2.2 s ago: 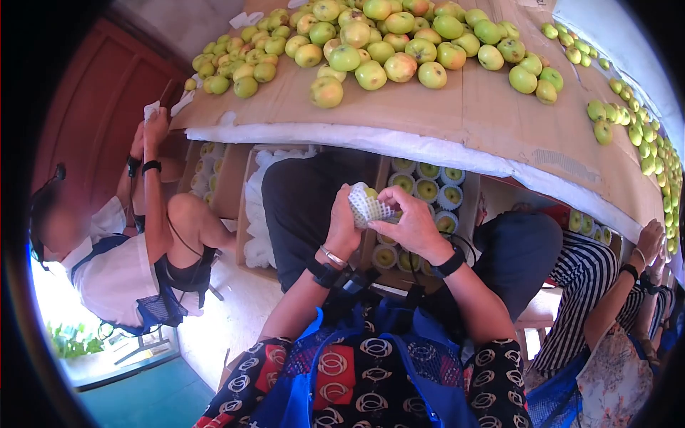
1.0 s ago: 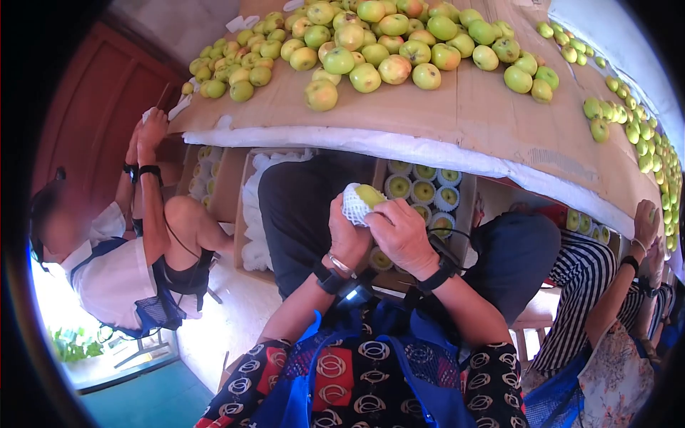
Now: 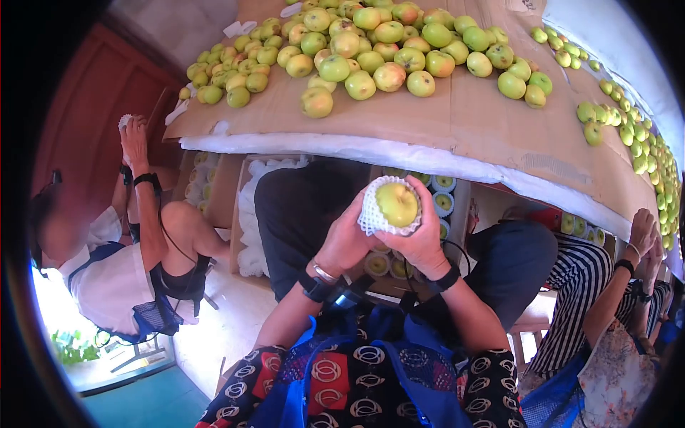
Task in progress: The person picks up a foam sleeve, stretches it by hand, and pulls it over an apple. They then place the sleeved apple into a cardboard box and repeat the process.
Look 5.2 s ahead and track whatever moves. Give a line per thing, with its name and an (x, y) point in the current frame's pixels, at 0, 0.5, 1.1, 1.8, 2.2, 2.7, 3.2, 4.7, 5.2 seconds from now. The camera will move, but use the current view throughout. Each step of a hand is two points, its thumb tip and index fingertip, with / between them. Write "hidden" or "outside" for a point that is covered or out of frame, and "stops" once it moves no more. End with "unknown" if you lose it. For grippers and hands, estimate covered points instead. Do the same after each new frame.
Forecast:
green apple: (395, 204) (379, 218) (381, 214) (404, 258) (410, 265) (406, 273) (403, 271) (398, 268) (393, 265)
white foam net sleeve: (390, 208) (378, 220) (380, 215) (404, 260) (410, 267) (406, 275) (403, 271) (397, 269) (392, 266)
left hand: (360, 192)/(388, 187) (355, 192)/(382, 186) (371, 184)/(389, 183) (359, 204)/(363, 204) (376, 200)/(380, 198) (381, 200)/(385, 199) (380, 199)/(384, 198) (386, 206)/(389, 206) (380, 208)/(383, 208)
right hand: (377, 235)/(409, 181) (366, 247)/(394, 190) (391, 239)/(418, 176) (406, 261)/(408, 259) (404, 270)/(420, 256) (403, 270)/(413, 272) (403, 276)/(403, 270) (390, 279)/(405, 264) (398, 265)/(392, 241)

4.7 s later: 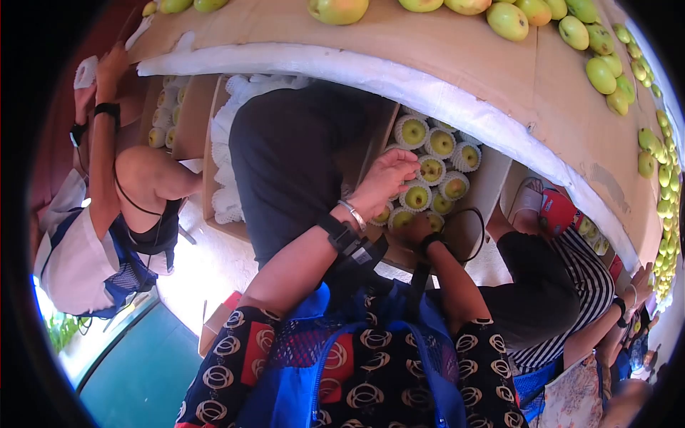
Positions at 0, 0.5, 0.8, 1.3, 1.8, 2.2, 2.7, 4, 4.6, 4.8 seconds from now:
green apple: (402, 221) (400, 223) (401, 222) (404, 225) (406, 238) stops
white foam net sleeve: (401, 223) (399, 225) (400, 223) (403, 226) (406, 241) stops
white foam net sleeve: hidden hidden hidden hidden hidden hidden hidden (399, 256) (454, 235) (456, 237)
left hand: (414, 165)/(417, 163) (406, 167)/(408, 164) (406, 164)/(411, 161) (407, 171)/(411, 167) (374, 165)/(382, 154) (175, 204)/(173, 192) (252, 218)/(243, 208) (410, 236)/(419, 221) (432, 263)/(429, 231) (435, 258)/(437, 237)
right hand: (391, 233)/(410, 216) (405, 221)/(403, 193) (409, 221)/(404, 195) (414, 221)/(411, 195) (623, 274)/(622, 240) (601, 243)/(598, 222) (580, 221)/(573, 200) (403, 299)/(411, 274) (435, 266)/(448, 259) (442, 267)/(452, 257)

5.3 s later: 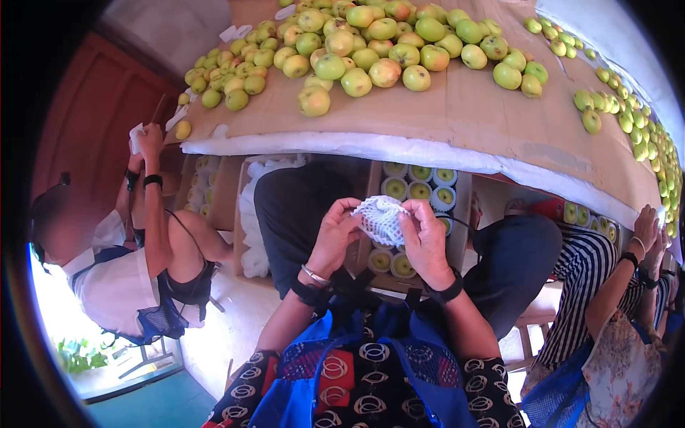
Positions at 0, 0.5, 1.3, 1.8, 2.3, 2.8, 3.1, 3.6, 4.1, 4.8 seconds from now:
white foam net sleeve: (381, 219) (377, 226) (386, 219) (364, 214) (391, 206) (378, 232) (371, 221) (295, 161) (271, 156) (299, 154)
left hand: (359, 213)/(364, 208) (363, 217)/(371, 217) (376, 221)/(373, 211) (342, 212)/(353, 203) (357, 234)/(360, 219) (374, 250)/(365, 201) (372, 242)/(368, 229) (304, 175)/(310, 162) (279, 163)/(287, 150) (302, 165)/(317, 154)
right hand: (402, 216)/(404, 208) (382, 227)/(374, 219) (387, 229)/(390, 217) (389, 239)/(386, 226) (411, 207)/(405, 207) (378, 248)/(382, 239) (373, 234)/(375, 224) (526, 123)/(518, 107) (475, 100)/(473, 88) (420, 54)/(447, 43)

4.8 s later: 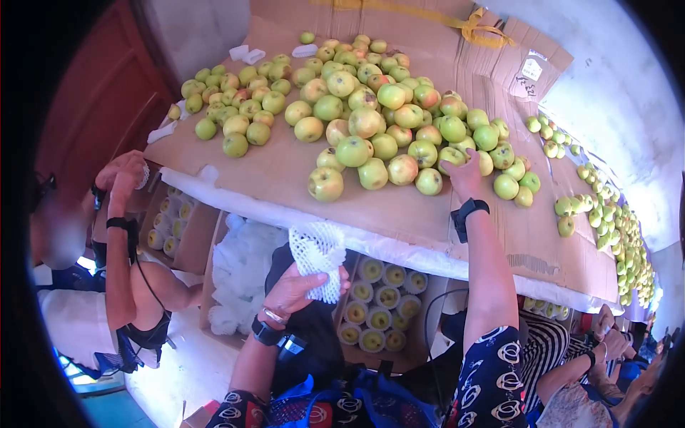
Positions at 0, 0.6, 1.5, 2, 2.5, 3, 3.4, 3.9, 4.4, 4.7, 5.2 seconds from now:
white foam net sleeve: (318, 258) (386, 312) (419, 289) (413, 292) (410, 287) (399, 292) (407, 287) (400, 287) stops
yellow-green apple with a blush: (452, 159) (456, 304) (421, 306) (413, 310) (406, 310) (408, 305) (416, 301) (401, 298) (395, 296) stops
left hand: (324, 275)/(334, 258) (380, 331)/(387, 305) (387, 301)/(392, 295) (401, 320)/(402, 288) (396, 308)/(401, 292) (395, 295)/(396, 290) (401, 305)/(395, 300) (398, 308)/(384, 288) (394, 309)/(385, 276) (388, 305)/(379, 274) (388, 308)/(382, 285)
right hand: (443, 160)/(467, 151) (473, 322)/(457, 284) (414, 326)/(436, 291) (406, 329)/(429, 296) (400, 330)/(422, 296) (403, 328)/(431, 284) (406, 317)/(434, 286) (402, 310)/(421, 289) (417, 305)/(421, 298) (399, 321)/(405, 314) (390, 314)/(418, 289)

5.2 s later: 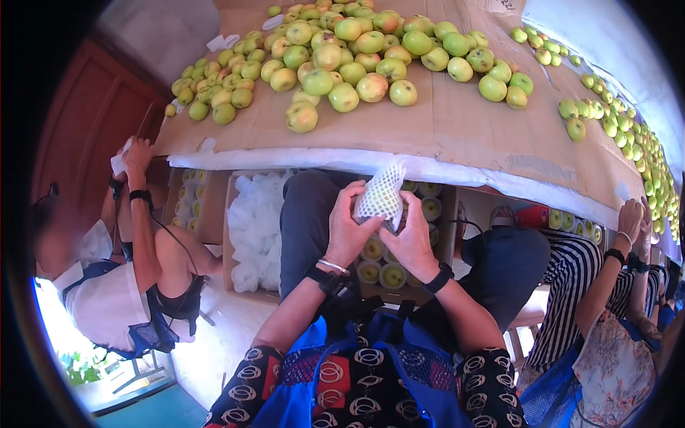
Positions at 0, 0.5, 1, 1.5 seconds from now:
white foam net sleeve: (381, 196) (396, 199) (396, 217) (386, 232)
yellow-green apple with a blush: (379, 202) (397, 198) (393, 211) (380, 228)
left hand: (377, 219)/(364, 194) (377, 232)/(379, 218) (372, 209)/(359, 160) (360, 198)/(373, 195)
right hand: (380, 226)/(403, 193) (386, 219)/(415, 189) (390, 224)/(405, 190) (380, 242)/(380, 220)

